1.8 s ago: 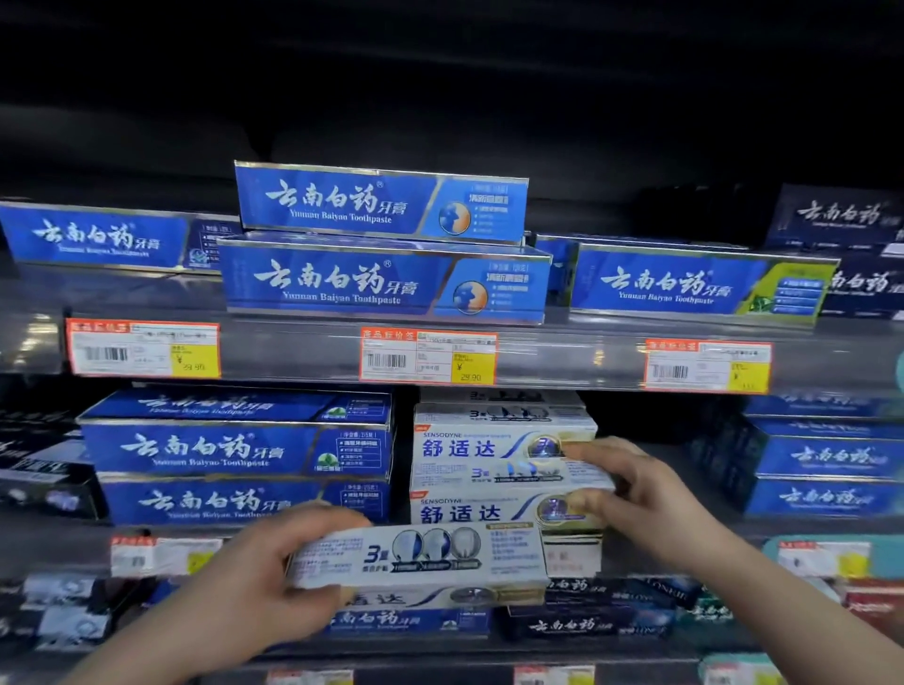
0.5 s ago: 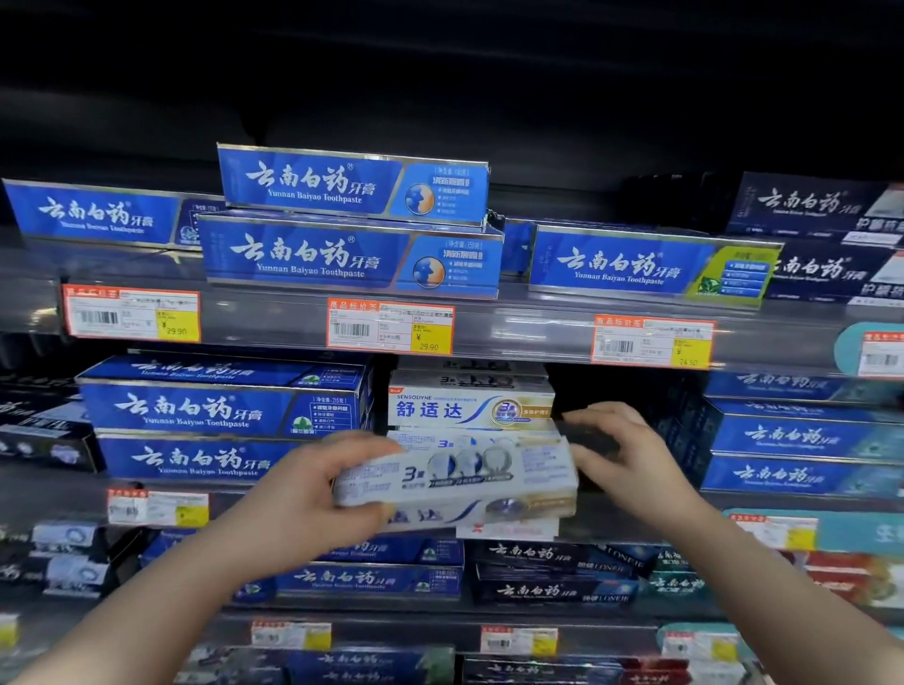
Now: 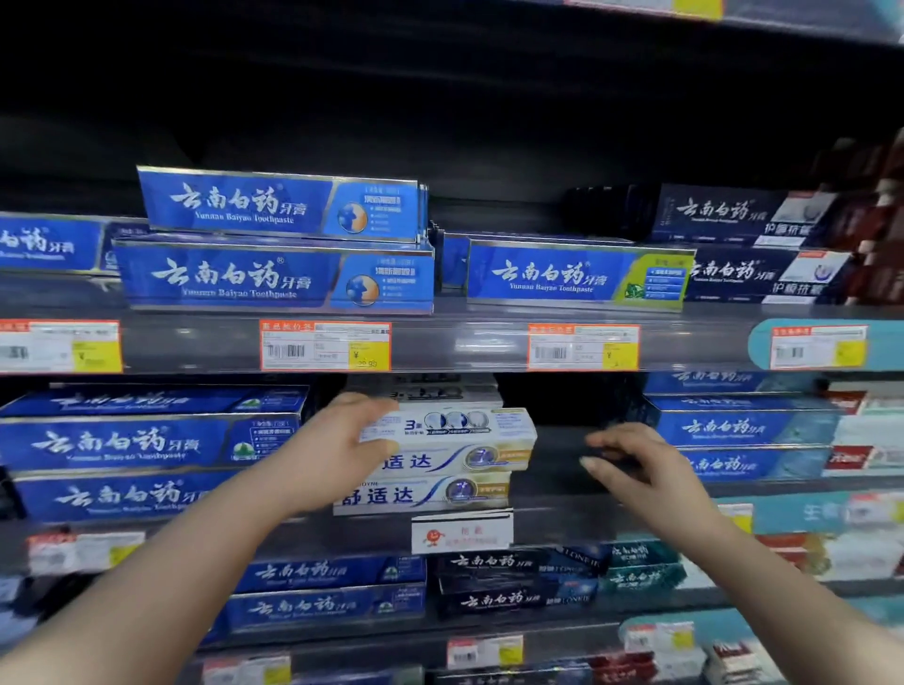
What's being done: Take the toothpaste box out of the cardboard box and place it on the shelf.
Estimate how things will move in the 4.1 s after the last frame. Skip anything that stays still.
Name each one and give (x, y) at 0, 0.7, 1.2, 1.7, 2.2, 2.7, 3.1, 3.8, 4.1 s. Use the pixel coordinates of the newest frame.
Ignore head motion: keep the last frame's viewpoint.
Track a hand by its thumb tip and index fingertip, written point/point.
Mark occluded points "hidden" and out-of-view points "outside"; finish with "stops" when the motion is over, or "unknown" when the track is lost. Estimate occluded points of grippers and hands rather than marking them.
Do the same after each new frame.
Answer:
white Sensodyne toothpaste box: (441, 441) (428, 436) stops
left hand: (396, 435)/(400, 391) (395, 454)/(358, 375) (373, 489)/(367, 431) (383, 477)/(373, 423) (382, 467)/(368, 422) (379, 469)/(373, 420) (382, 472)/(364, 421) (400, 471)/(338, 402) (397, 470)/(349, 396)
right hand: (584, 463)/(582, 444) (533, 455)/(525, 421) (489, 499)/(467, 436) (499, 486)/(474, 440) (478, 480)/(473, 421) (478, 485)/(477, 426) (476, 486)/(471, 438) (471, 468)/(492, 402) (463, 477)/(477, 410)

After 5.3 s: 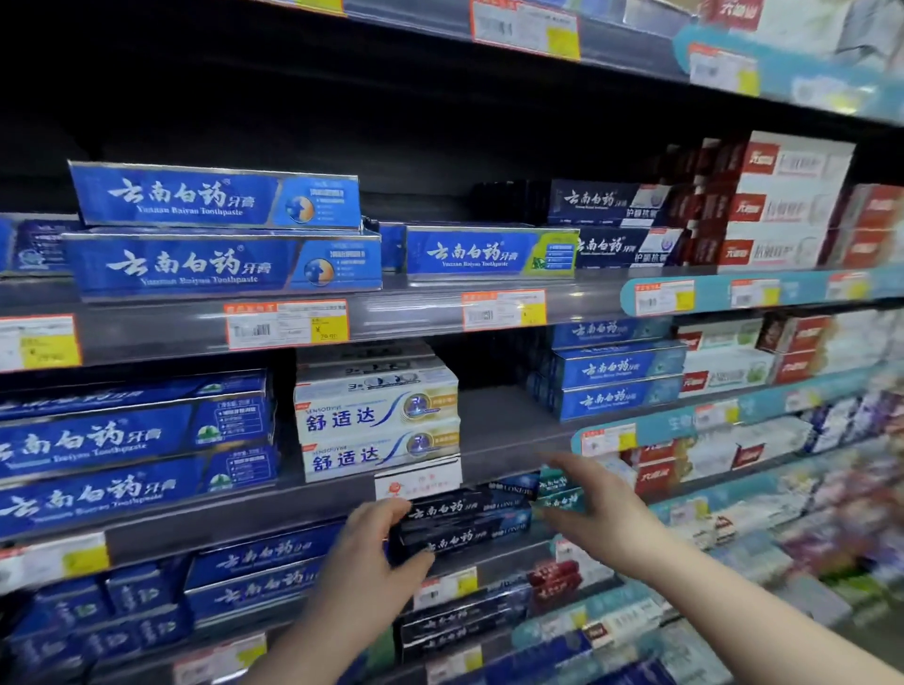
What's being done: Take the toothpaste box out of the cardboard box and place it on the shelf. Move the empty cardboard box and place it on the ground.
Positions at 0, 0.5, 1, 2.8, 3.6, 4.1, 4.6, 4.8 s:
left hand: (431, 542)/(417, 494) (587, 623)/(557, 569) outside/(811, 666) outside unknown
right hand: (531, 501)/(528, 443) (724, 630)/(717, 566) outside outside outside outside outside outside

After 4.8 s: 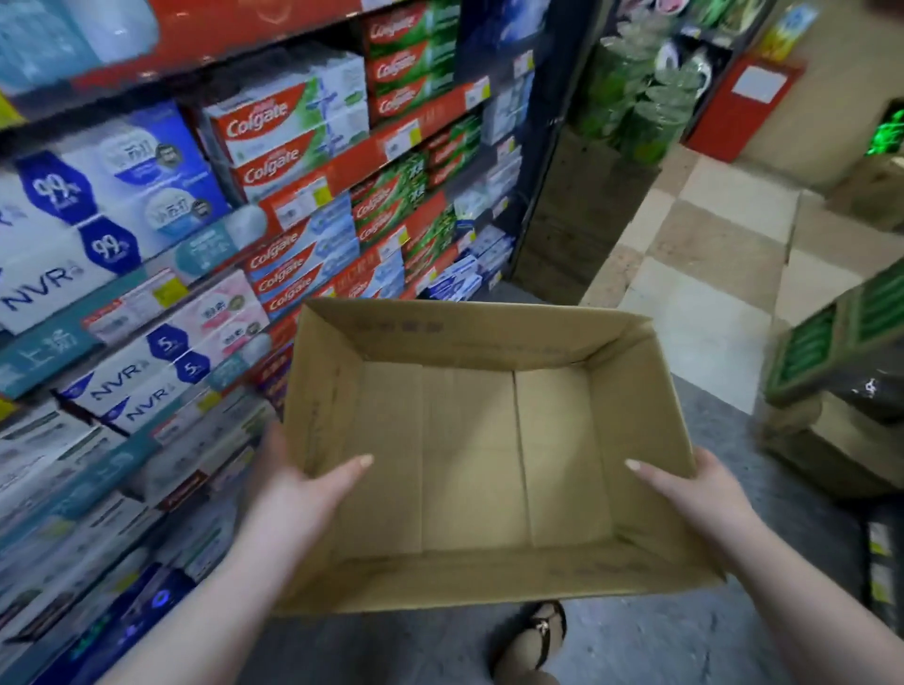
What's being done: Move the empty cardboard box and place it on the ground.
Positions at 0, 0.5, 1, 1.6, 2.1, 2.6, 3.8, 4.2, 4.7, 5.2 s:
open brown cardboard box: (483, 459) (769, 336) (861, 235) outside outside (879, 70) (715, 106) (667, 160) (630, 204) (625, 211)
left hand: (379, 448)/(290, 405) (709, 282)/(637, 255) (801, 172)/(745, 157) (875, 105)/(824, 94) (884, 65)/(832, 60) (852, 33)/(808, 28) (713, 94)/(688, 100) (667, 155)/(648, 162) (635, 207)/(619, 212) (630, 215)/(612, 219)
right hand: (625, 462)/(660, 452) outside outside outside outside outside (747, 80)/(742, 86) (690, 135)/(684, 139) (657, 182)/(648, 182) (655, 189)/(644, 188)

